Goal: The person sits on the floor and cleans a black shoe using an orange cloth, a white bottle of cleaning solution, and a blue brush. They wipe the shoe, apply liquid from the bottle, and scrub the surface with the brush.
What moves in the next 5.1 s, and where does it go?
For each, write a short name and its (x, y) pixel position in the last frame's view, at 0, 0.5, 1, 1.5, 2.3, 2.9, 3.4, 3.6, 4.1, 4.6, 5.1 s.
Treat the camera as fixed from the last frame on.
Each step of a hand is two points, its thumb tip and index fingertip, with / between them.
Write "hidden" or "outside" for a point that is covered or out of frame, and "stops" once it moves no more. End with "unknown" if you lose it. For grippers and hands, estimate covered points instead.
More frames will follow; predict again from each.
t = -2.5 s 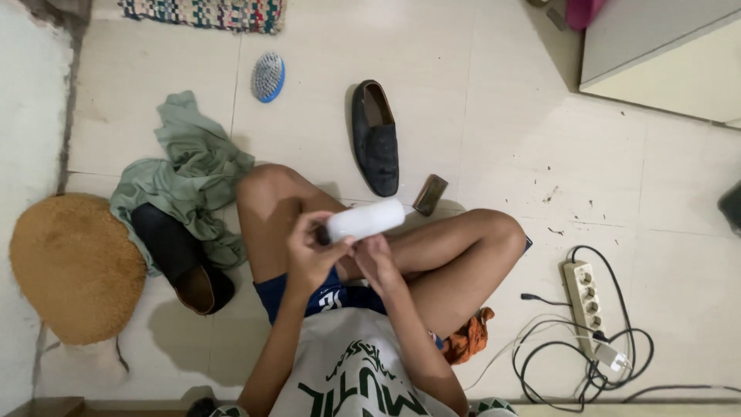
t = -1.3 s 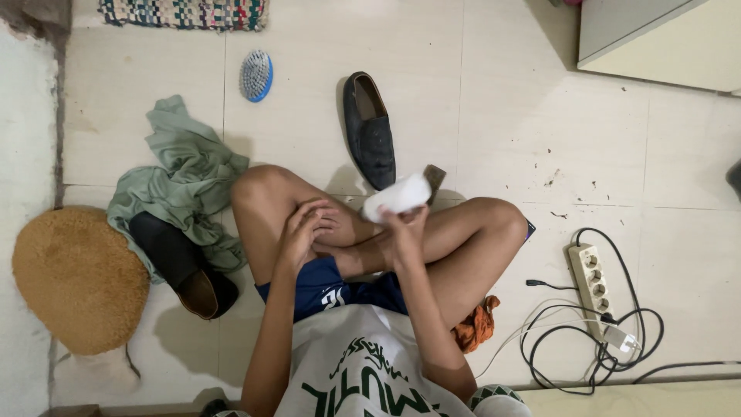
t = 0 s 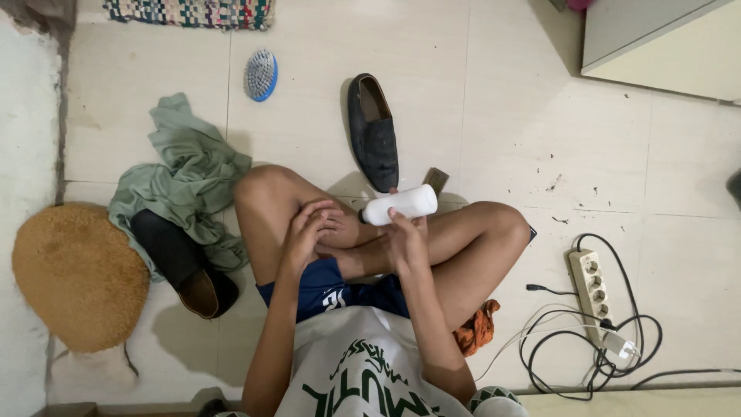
white plastic bottle: (399, 205) (402, 208) (392, 213) (392, 225) (277, 200) (284, 185) (254, 215) (245, 213) (255, 198) (233, 213) (218, 251)
black bottle cap: (361, 215) (382, 229) (357, 231) (366, 247) (303, 235) (312, 220) (291, 245) (286, 241) (293, 230) (279, 250) (255, 287)
black leather loafer: (373, 132) (373, 132) (373, 132) (373, 132) (376, 132) (360, 104) stops
small brown rectangular brush: (435, 182) (435, 182) (435, 182) (435, 182) (435, 182) (438, 186) (360, 166) (300, 158) (289, 162) stops
orange cloth: (477, 329) (477, 329) (477, 329) (477, 329) (477, 329) (477, 329) (477, 329) (477, 329) (477, 329) (504, 344) (535, 286)
left hand: (324, 212)/(331, 201) (316, 205)/(333, 200) (323, 206)/(338, 202) (386, 255)/(379, 221) (303, 227)/(276, 199) (310, 220)/(287, 184) (281, 242)/(258, 213) (276, 237)/(249, 206) (283, 230)/(258, 194) (264, 256)/(247, 211) (238, 286)/(219, 248)
right hand: (398, 200)/(404, 195) (403, 199)/(398, 196) (381, 209)/(407, 199) (420, 226)/(412, 220) (378, 173)/(395, 184) (420, 196)/(462, 179) (356, 183)/(381, 149) (301, 173)/(313, 139) (465, 260)/(477, 255) (511, 326)/(507, 330) (526, 308)/(544, 304)

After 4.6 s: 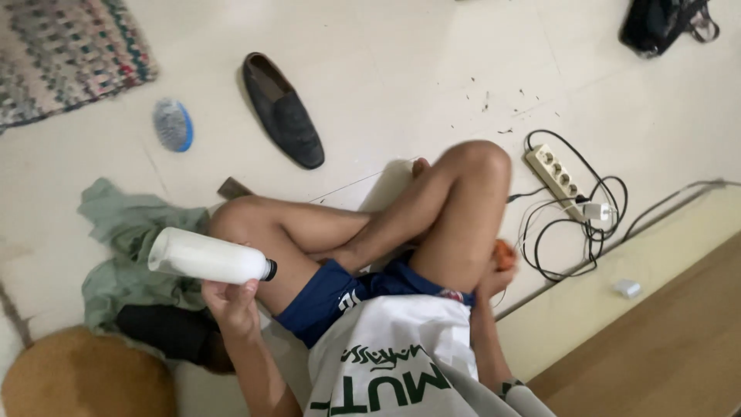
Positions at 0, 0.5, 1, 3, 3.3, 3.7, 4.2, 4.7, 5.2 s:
white plastic bottle: (210, 257) (213, 301) (208, 292) (297, 213) (283, 218) (274, 224) (277, 215) (287, 215) (307, 243)
black bottle cap: (270, 270) (265, 316) hidden hidden hidden hidden hidden hidden hidden
orange cloth: (502, 255) (502, 190) (294, 210) (334, 221) (382, 169) (426, 100) (344, 143) (446, 105) (511, 164)
left hand: (259, 282)/(222, 250) (248, 322)/(212, 298) (255, 290)/(223, 276) (332, 233)/(302, 214) (320, 237)/(290, 221) (310, 245)/(279, 230) (318, 231)/(285, 214) (326, 231)/(294, 212) (363, 228)/(354, 212)
right hand: (501, 237)/(500, 242) (503, 211)/(516, 200) (294, 223)/(279, 215) (335, 234)/(338, 222) (402, 158)/(403, 164) (428, 104)/(423, 105) (345, 140)/(326, 137) (444, 109)/(452, 100) (515, 155)/(534, 147)

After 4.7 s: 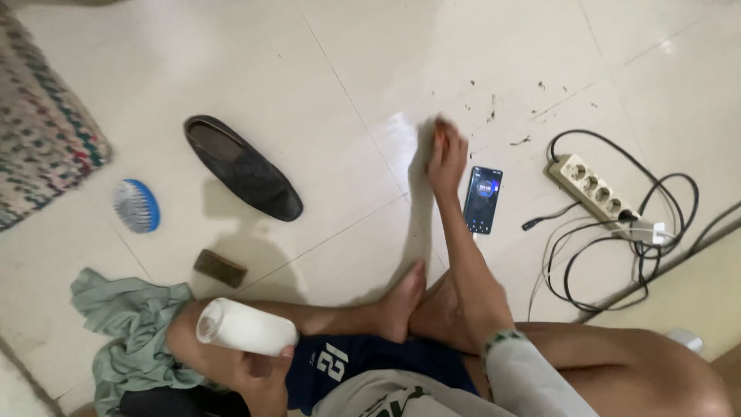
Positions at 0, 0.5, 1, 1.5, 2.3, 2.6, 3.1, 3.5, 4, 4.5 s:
white plastic bottle: (247, 328) (258, 378) (234, 397) outside outside (304, 372) (326, 369) (309, 374) (329, 363) (304, 364)
black bottle cap: hidden hidden outside outside outside outside outside (274, 413) (309, 390) (272, 399)
orange cloth: (441, 133) (519, 297) outside (492, 299) (485, 313) stops
left hand: (291, 339)/(257, 317) (324, 350)/(313, 328) outside/(196, 414) outside outside (301, 414)/(249, 390) outside/(262, 406) outside/(262, 398) (321, 398)/(293, 384) (275, 407)/(272, 401)
right hand: (438, 142)/(445, 130) (503, 262)/(530, 248) (718, 415)/outside (525, 258)/(534, 259) (415, 316)/(421, 275) (368, 360)/(332, 312) (358, 369)/(344, 321) (325, 379)/(316, 335) (325, 381)/(309, 357) (303, 354)/(299, 335)

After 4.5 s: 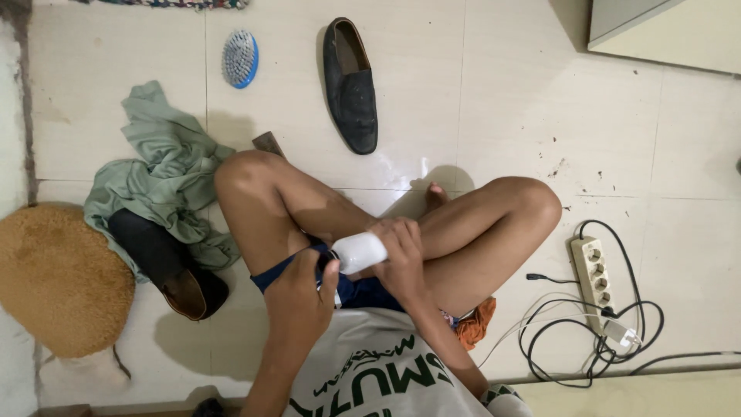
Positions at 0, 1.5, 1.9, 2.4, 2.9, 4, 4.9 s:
white plastic bottle: (358, 253) (352, 135) (375, 154) (381, 169) (367, 165) (371, 153) (350, 216)
black bottle cap: (328, 261) (215, 44) (239, 82) (269, 130) (300, 179) (306, 169) (329, 212)
blue oval scrub brush: (240, 59) (240, 58) (287, 86) (341, 150) stops
left hand: (333, 265)/(320, 265) (207, 31)/(220, 45) (269, 57)/(277, 75) (325, 125)/(325, 135) (308, 184)/(306, 172) (311, 177)/(310, 166) (325, 221)/(338, 196)
right hand: (361, 244)/(369, 227) (333, 150)/(356, 120) (359, 172)/(372, 154) (383, 186)/(392, 158) (377, 178)/(381, 151) (372, 171)/(384, 145) (342, 231)/(350, 195)

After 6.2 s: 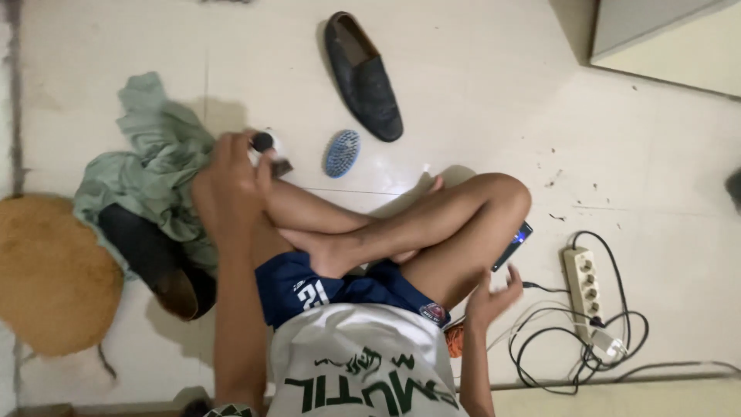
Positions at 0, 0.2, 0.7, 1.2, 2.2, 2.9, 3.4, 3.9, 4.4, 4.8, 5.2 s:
white plastic bottle: (271, 151) (254, 105) (245, 85) stops
black bottle cap: (262, 141) (247, 93) (234, 72) stops
black leather loafer: (364, 78) (364, 78) (364, 78) (364, 78) (364, 78) (364, 78) (364, 78) (364, 74) (345, 121) (341, 135) (336, 137)
orange cloth: (455, 339) (468, 330) (521, 285) (379, 233) (359, 248) (225, 153) (216, 109) stops
blue oval scrub brush: (342, 153) (342, 153) (342, 153) (342, 153) (342, 153) (346, 147) (371, 169) (400, 168) (413, 171) (417, 168) (394, 149)
left hand: (271, 148)/(253, 132) (254, 101)/(241, 87) (276, 97)/(234, 58) (376, 235)/(376, 214) (353, 235)/(341, 226) (226, 139)/(201, 143) (252, 126)/(210, 110) (389, 58)/(371, 48) (351, 102)/(346, 114) (341, 118)/(339, 130) (343, 117)/(339, 132)
right hand: (483, 272)/(509, 266) (470, 314)/(498, 328) (517, 272)/(529, 272) (385, 218)/(383, 204) (375, 223)/(370, 206) (329, 161)/(365, 144) (360, 182)/(382, 166) (392, 169)/(413, 156) (410, 176)/(424, 157) (434, 160)/(431, 155) (379, 155)/(400, 129)

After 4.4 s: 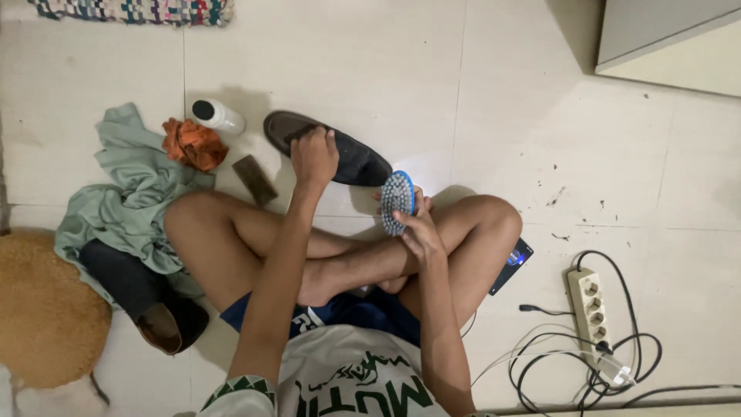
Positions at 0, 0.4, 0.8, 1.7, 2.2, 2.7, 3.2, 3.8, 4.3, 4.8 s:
black leather loafer: (328, 148) (324, 163) stops
blue oval scrub brush: (397, 203) (402, 198) (377, 179) (374, 160) (379, 157) (391, 177) (395, 177) (380, 168) (358, 155) (384, 168)
left hand: (331, 131)/(327, 143) (320, 149)/(321, 159) (322, 148)/(320, 161) (323, 146)/(320, 157) stops
right hand: (393, 209)/(410, 185) (419, 190)/(418, 183) (362, 185)/(383, 158) (363, 174)/(376, 144) (367, 170)/(379, 140) (383, 193)/(387, 161) (384, 190)/(389, 159) (369, 179)/(377, 150) (349, 167)/(356, 139) (373, 180)/(379, 153)

